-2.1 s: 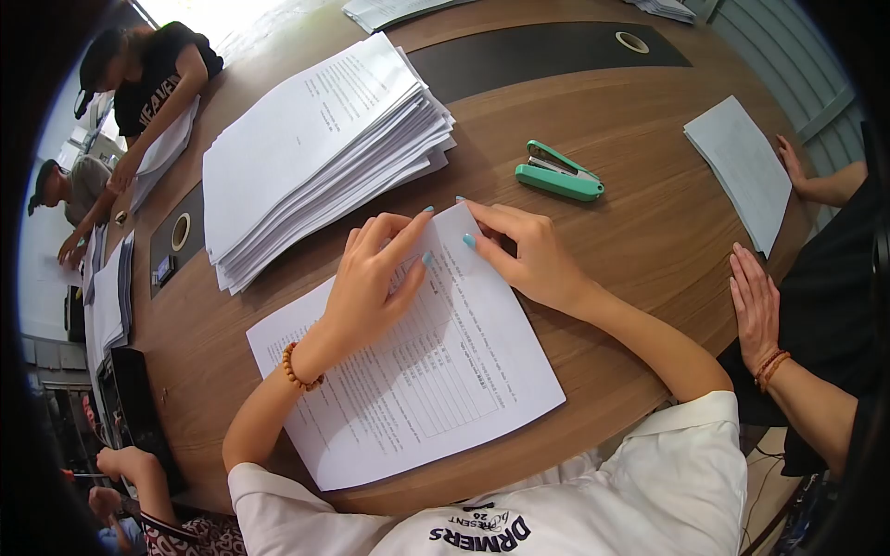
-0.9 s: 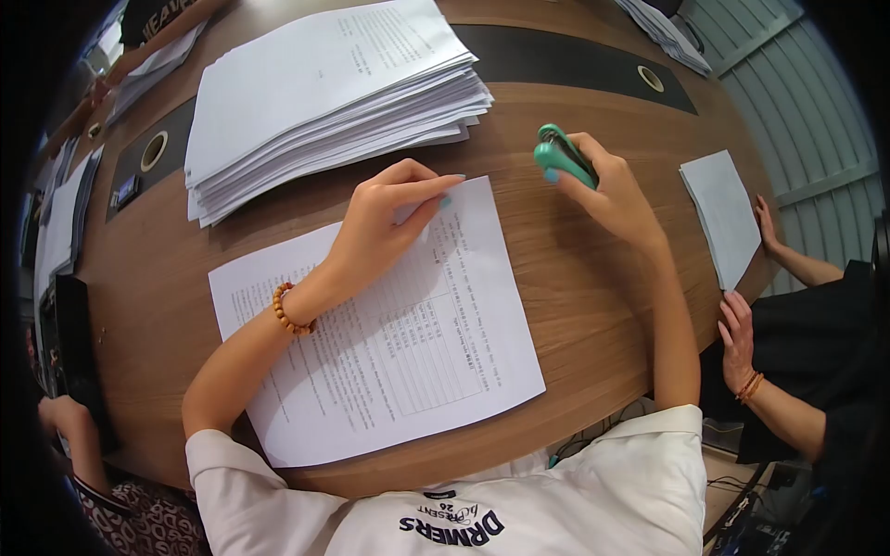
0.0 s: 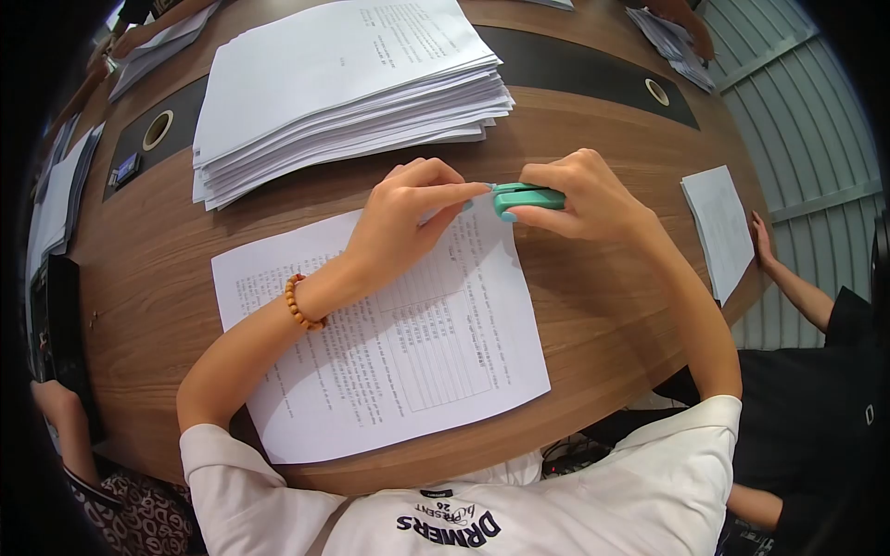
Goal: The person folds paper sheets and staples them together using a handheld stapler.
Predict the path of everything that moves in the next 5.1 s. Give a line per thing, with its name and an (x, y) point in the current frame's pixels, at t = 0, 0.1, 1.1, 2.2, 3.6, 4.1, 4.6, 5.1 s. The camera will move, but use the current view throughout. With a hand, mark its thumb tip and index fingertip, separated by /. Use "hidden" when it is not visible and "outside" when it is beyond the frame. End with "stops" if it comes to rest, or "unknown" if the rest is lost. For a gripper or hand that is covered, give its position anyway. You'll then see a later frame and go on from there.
green stapler: (530, 200) (530, 199) (617, 196) (582, 200) stops
set of printed sheets: (385, 331) (386, 330) (345, 5) (358, 67) stops
left hand: (462, 208)/(485, 192) (461, 208)/(482, 187) (316, 19)/(347, 1) (451, 236)/(454, 191) (441, 244)/(455, 239) (439, 245)/(456, 238) (435, 247)/(458, 234) (441, 244)/(461, 227)
right hand: (510, 220)/(535, 201) (512, 220)/(535, 199) (618, 184)/(600, 183) (504, 254)/(519, 196) (495, 261)/(494, 205) (496, 259)/(497, 212) stops

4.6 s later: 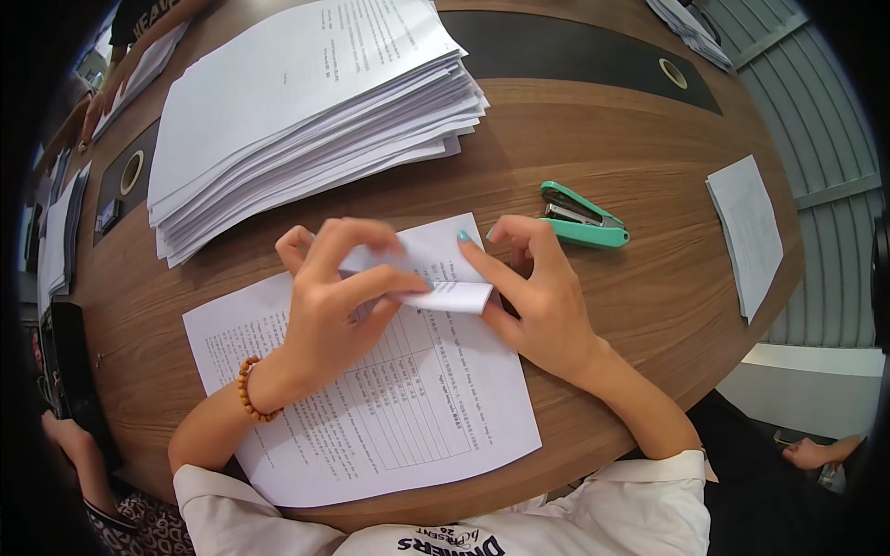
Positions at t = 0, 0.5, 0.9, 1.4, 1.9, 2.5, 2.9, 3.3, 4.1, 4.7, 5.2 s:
green stapler: (584, 220) (584, 220) (584, 220) (584, 220) (584, 220) (584, 220) (584, 220) (584, 220) (571, 203) (513, 240) (510, 240)
left hand: (399, 296)/(420, 285) (404, 294)/(420, 279) (396, 286)/(402, 261) (395, 292)/(412, 274) (395, 286)/(445, 216) (404, 268)/(445, 213) (404, 265)/(445, 213) (406, 252)/(442, 213) (415, 251)/(435, 225) stops
right hand: (478, 298)/(472, 247) (479, 294)/(474, 242) (476, 295)/(473, 247) (484, 305)/(478, 292) (480, 267)/(484, 215) (478, 265)/(483, 210) (476, 263)/(480, 205) (476, 266)/(477, 209) (561, 230)/(579, 174) (500, 273)/(516, 222) (496, 271)/(527, 234)

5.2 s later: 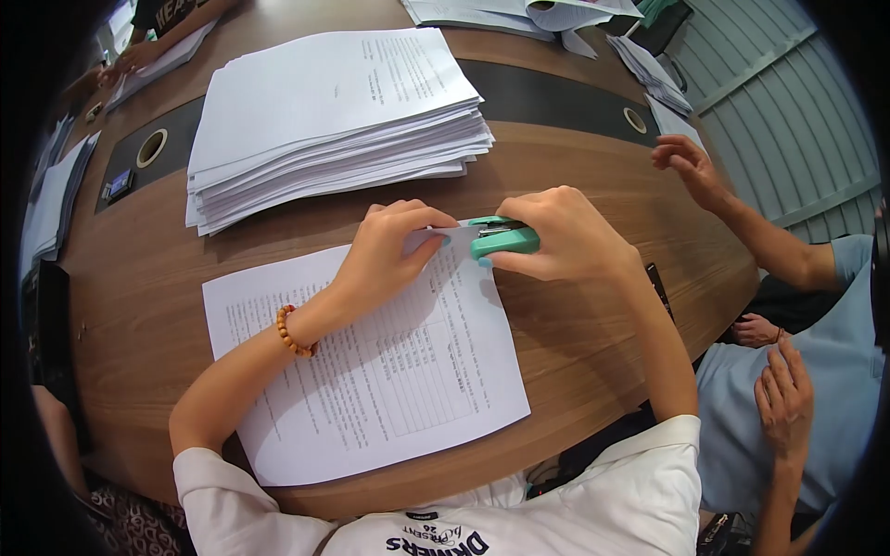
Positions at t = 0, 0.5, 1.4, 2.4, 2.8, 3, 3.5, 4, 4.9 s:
green stapler: (506, 238) (502, 236) (546, 221) hidden hidden (559, 211) (555, 219) (557, 239) (557, 239)
set of printed sheets: (370, 359) (369, 360) (374, 359) (354, 339) (348, 334) (335, 348) (334, 355) (346, 358) (407, 368)
right hand: (495, 260)/(517, 235) (488, 258)/(513, 235) (543, 222)/(532, 219) unknown

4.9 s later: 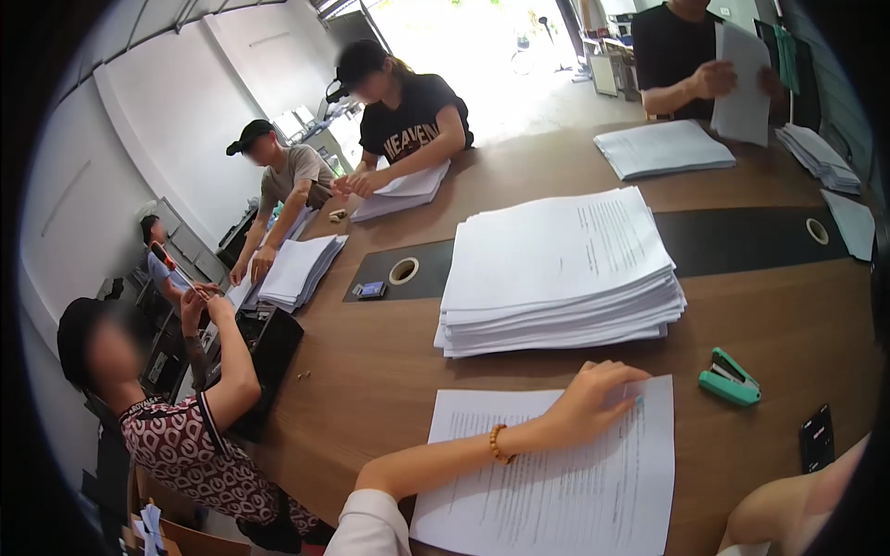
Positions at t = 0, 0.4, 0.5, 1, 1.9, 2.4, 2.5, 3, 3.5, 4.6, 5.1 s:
set of printed sheets: (549, 473) (553, 469) (552, 470) (529, 156) (555, 244) (554, 256) stops
left hand: (629, 402)/(646, 375) (611, 403)/(624, 388) (613, 402)/(623, 388) (393, 188)/(391, 159) (475, 303)/(483, 296) (209, 526)/(120, 501) unknown
right hand: (666, 453)/(681, 394) (675, 375)/(680, 335) (656, 410)/(664, 388) (679, 122)/(655, 95) (664, 265)/(657, 263) (717, 306)/(705, 272) (728, 323)/(718, 290) (750, 366)/(741, 334) (728, 402)/(729, 368) (679, 420)/(683, 385) (679, 419)/(682, 385)

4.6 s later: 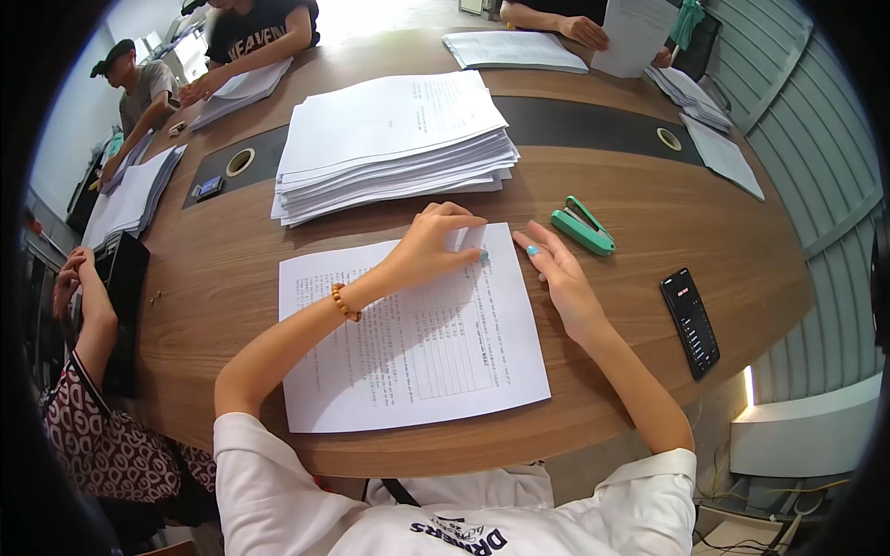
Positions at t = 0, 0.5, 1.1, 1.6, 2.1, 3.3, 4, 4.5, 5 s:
left hand: (476, 256)/(481, 225) (474, 258)/(482, 225) (471, 266)/(482, 228) (466, 268)/(483, 224) (463, 264)/(472, 230) (458, 264)/(454, 250) (464, 271)/(474, 252) (457, 275)/(473, 267) (464, 271)/(476, 254)
right hand: (530, 248)/(527, 224) (529, 246)/(526, 224) (507, 291)/(517, 229) (500, 281)/(510, 237) (500, 282)/(493, 248) (491, 281)/(505, 236) (502, 278)/(514, 229) (502, 286)/(500, 243) (504, 278)/(519, 220)

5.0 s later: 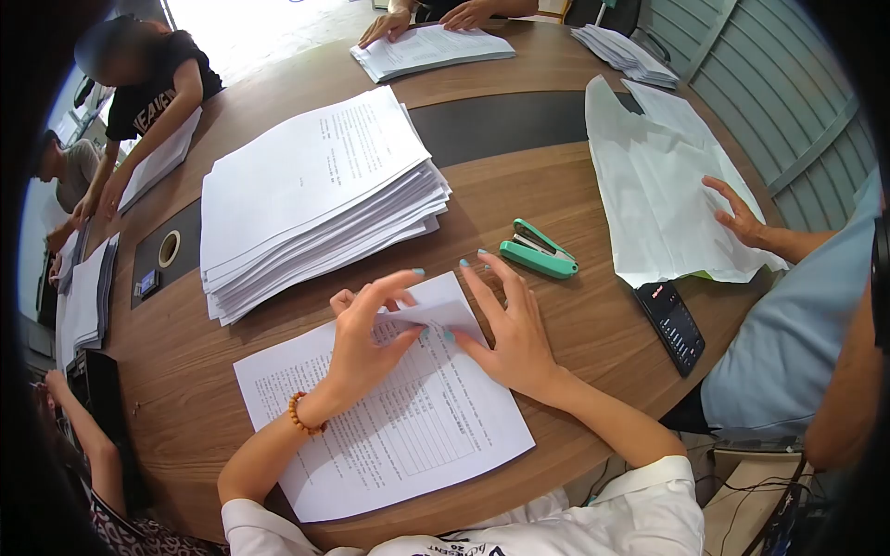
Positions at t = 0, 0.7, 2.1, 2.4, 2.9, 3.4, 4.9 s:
green stapler: (538, 252) (538, 252) (538, 252) (538, 252) (538, 252) (538, 252) (479, 284)
left hand: (416, 337)/(423, 322) (417, 335)/(422, 323) (411, 336)/(418, 320) (414, 333)/(420, 287) (409, 322)/(419, 285) (406, 332)/(426, 291) (408, 332)/(428, 283)
right hand: (460, 334)/(462, 272) (457, 334)/(453, 293) (459, 331)/(456, 285) (466, 324)/(463, 278) (467, 317)/(461, 286) (468, 327)/(454, 302) (458, 311)/(482, 282)

